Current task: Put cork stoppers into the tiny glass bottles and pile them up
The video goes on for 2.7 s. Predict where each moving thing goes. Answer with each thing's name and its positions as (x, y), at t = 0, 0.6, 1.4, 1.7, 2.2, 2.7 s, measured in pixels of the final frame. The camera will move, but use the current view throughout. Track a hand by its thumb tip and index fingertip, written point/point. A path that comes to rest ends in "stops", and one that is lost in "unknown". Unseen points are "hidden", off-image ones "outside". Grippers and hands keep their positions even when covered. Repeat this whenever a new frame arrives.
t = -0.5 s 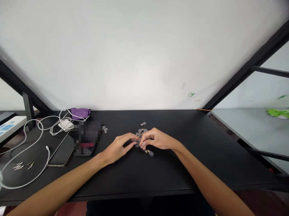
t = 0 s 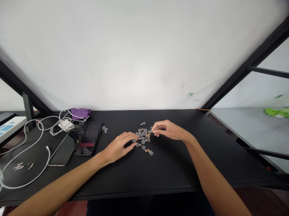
pile of tiny corked glass bottles: (143, 139) (143, 137) (139, 139) stops
left hand: (135, 144)/(140, 140) (143, 165)/(154, 155) (138, 146)/(136, 127) (140, 152)/(138, 127) (139, 149)/(137, 128) (138, 149)/(136, 126)
right hand: (154, 132)/(153, 133) (150, 126)/(149, 128) (139, 126)/(133, 125) (139, 124)/(133, 125) (138, 127)/(135, 120) (146, 157)/(137, 124)

